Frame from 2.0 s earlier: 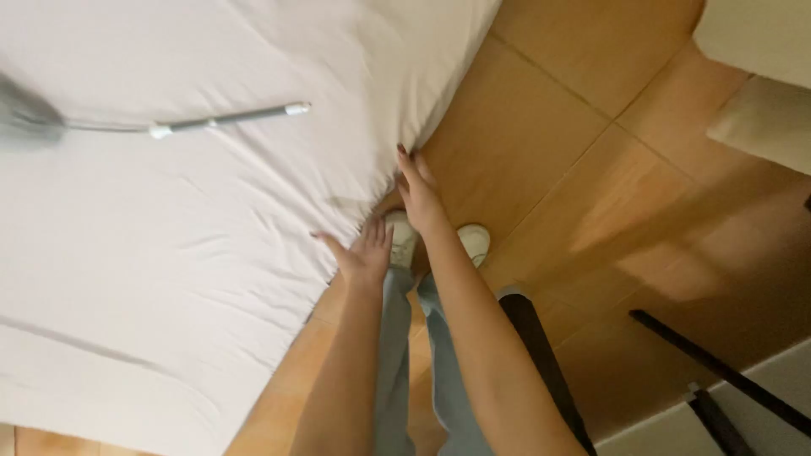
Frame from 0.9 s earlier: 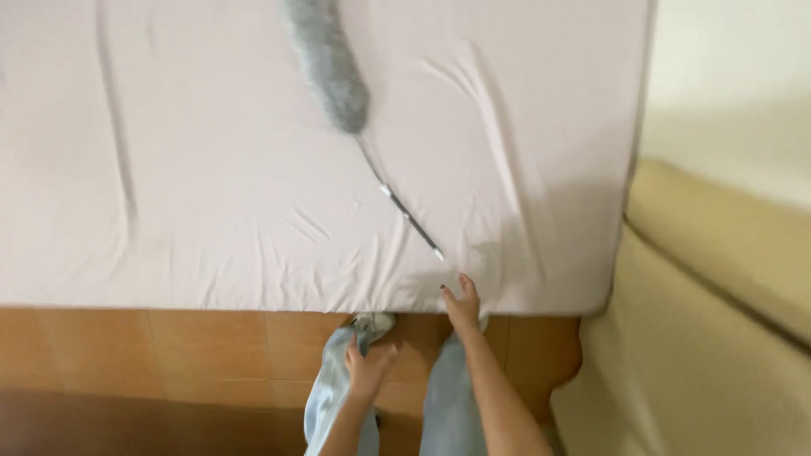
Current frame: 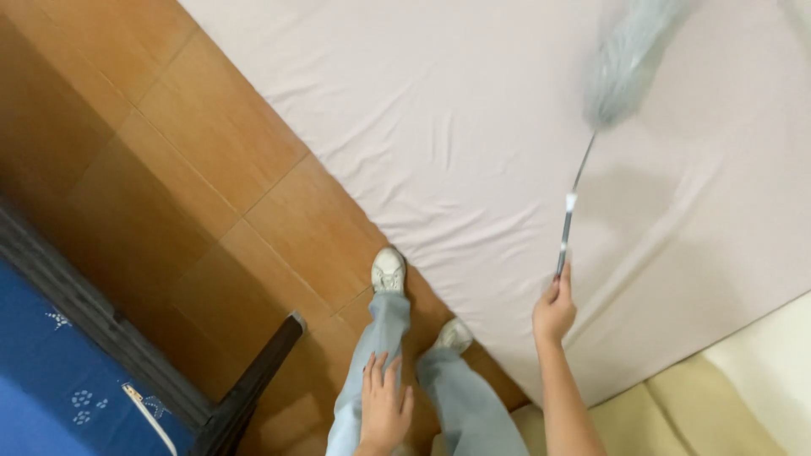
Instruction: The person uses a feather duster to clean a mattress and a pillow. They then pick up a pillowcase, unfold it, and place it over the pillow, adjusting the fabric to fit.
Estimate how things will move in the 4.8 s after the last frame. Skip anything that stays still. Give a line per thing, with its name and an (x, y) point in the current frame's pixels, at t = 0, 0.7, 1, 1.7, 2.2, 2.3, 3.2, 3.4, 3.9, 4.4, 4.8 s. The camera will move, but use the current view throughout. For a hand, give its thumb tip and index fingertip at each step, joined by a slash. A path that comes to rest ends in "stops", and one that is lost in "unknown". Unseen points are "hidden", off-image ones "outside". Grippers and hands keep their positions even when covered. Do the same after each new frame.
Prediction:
grey feather duster: (616, 84) (424, 115) (767, 286) (366, 182) (572, 241) (440, 226) (505, 174) (280, 280) (748, 341) (304, 373) (366, 253)
left hand: (407, 385)/(398, 356) (390, 422)/(369, 395) (472, 423)/(461, 386) outside/(404, 422) outside/(448, 441) outside/(437, 441) outside/(426, 440) outside/(416, 439) outside/(458, 453) outside/(409, 455) (392, 418)/(398, 428)
right hand: (557, 283)/(571, 262) (510, 363)/(511, 343) (594, 359)/(616, 349) (493, 415)/(500, 394) (513, 418)/(520, 394) (485, 423)/(479, 397) (477, 362)/(470, 362) (436, 394)/(426, 372) (588, 449)/(589, 437) outside outside

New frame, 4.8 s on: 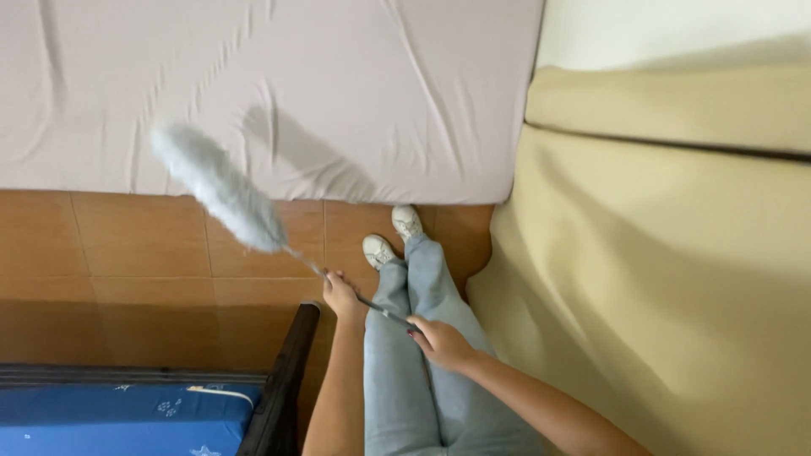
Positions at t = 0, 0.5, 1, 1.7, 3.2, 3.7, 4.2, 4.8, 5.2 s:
grey feather duster: (236, 205) (460, 96) (361, 249) (402, 241) (410, 159) (472, 108) (364, 291) (304, 203) (403, 83)
left hand: (329, 271)/(341, 275) (411, 236)/(414, 224) (404, 301)/(410, 297) (413, 277)/(422, 273) (416, 276)/(415, 264) (405, 275)/(407, 264) (410, 278)/(411, 268) (375, 264)/(368, 267) (354, 237)/(344, 234)
right hand: (413, 335)/(408, 319) (503, 270)/(503, 259) (492, 324)/(479, 313) (511, 341)/(505, 337) (484, 264)/(482, 268) (507, 245)/(509, 229) (483, 273)/(465, 268) (425, 277)/(415, 265) (481, 208)/(478, 209)

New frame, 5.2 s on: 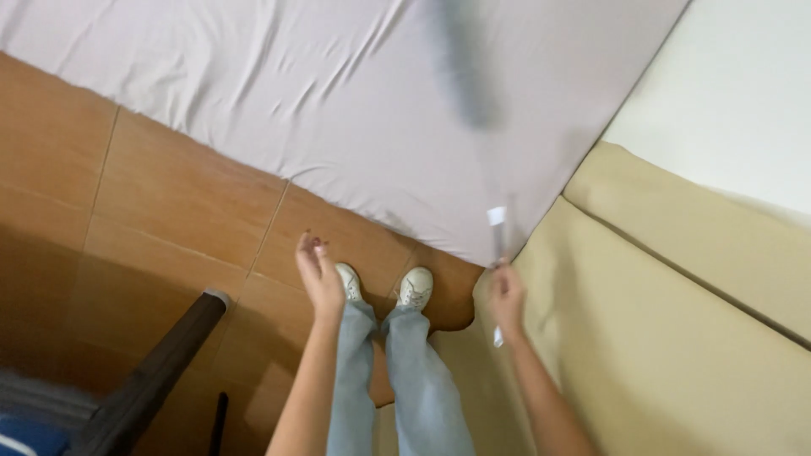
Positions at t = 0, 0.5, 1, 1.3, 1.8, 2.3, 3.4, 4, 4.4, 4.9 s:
grey feather duster: (469, 73) (207, 153) outside (294, 53) outside (93, 145) outside (364, 89) outside outside
left hand: (320, 246)/(308, 234) (311, 269)/(298, 270) (402, 232)/(391, 203) (312, 226)/(320, 234) (399, 208)/(393, 210) (240, 236)/(253, 243) (191, 259)/(214, 265) (309, 231)/(316, 237) (194, 244)/(218, 246) (380, 256)/(405, 281)
right hand: (494, 272)/(489, 272) (366, 279)/(361, 280) (574, 195)/(569, 180) (333, 222)/(337, 221) (364, 260)/(368, 253) (252, 258)/(255, 259) (213, 297)/(203, 286) (308, 251)/(303, 252) (214, 266)/(189, 250) (337, 339)/(399, 286)

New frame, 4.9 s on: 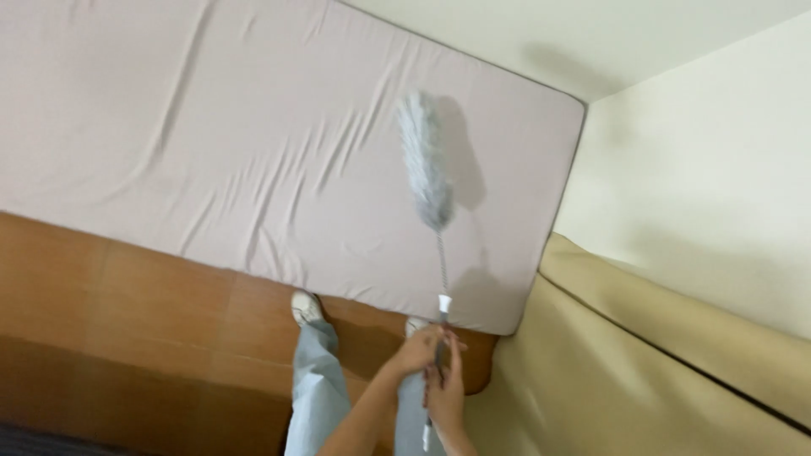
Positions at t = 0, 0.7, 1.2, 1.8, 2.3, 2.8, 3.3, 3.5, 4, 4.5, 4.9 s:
grey feather duster: (428, 180) (464, 139) (585, 148) (111, 166) (465, 183) outside (415, 172) (311, 161) outside (355, 143) outside
left hand: (438, 325)/(450, 335) (438, 303)/(431, 305) (398, 291)/(400, 270) (178, 256)/(167, 250) (261, 271)/(256, 252) (102, 327)/(102, 317) (156, 315)/(172, 305) (134, 345)/(156, 337) (121, 356)/(138, 345) (46, 306)/(69, 292) outside
right hand: (429, 365)/(450, 336) (415, 346)/(424, 331) (471, 256)/(488, 245) (262, 278)/(244, 265) (375, 242)/(389, 232) (106, 268)/(86, 253) (338, 262)/(340, 264) (252, 295)/(256, 277) (178, 335)/(164, 322) (283, 255)/(296, 244) outside

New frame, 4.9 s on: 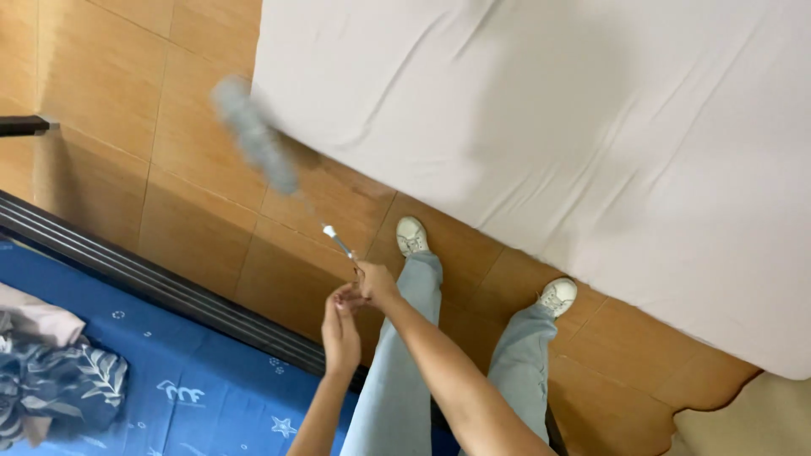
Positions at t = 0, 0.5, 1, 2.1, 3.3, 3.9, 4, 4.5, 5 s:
grey feather duster: (264, 149) (688, 50) outside (309, 148) outside (230, 433) (234, 430) outside outside
left hand: (347, 299)/(358, 287) (415, 280)/(429, 269) (418, 258)/(432, 251) (319, 442)/(339, 415) outside outside outside outside outside
right hand: (369, 261)/(364, 273) (581, 264)/(600, 242) (470, 153)/(469, 145) (459, 362)/(441, 332) outside outside outside/(397, 447) (356, 441)/(353, 424) (21, 455)/(42, 433)

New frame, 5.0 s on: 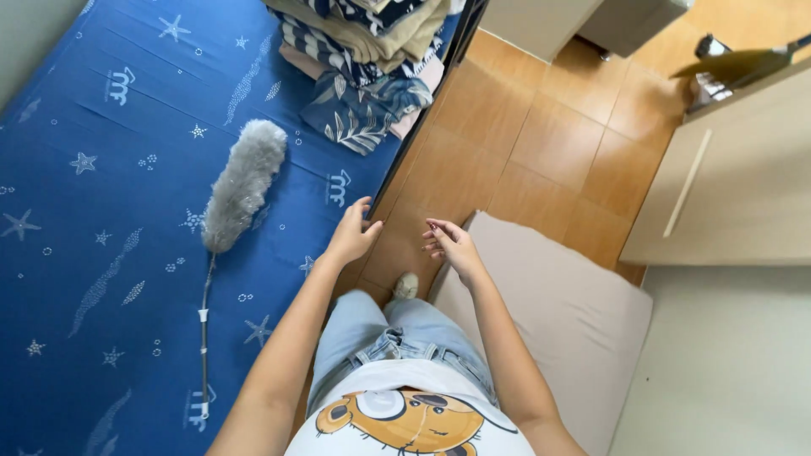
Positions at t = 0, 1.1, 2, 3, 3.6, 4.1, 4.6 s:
white pillow with teal feather print: hidden outside outside outside outside outside (323, 50)
left hand: (380, 224)/(365, 197) outside outside outside (330, 30)/(336, 44) outside (218, 191)/(187, 180)
right hand: (436, 227)/(429, 221) outside outside (422, 24)/outside outside outside outside

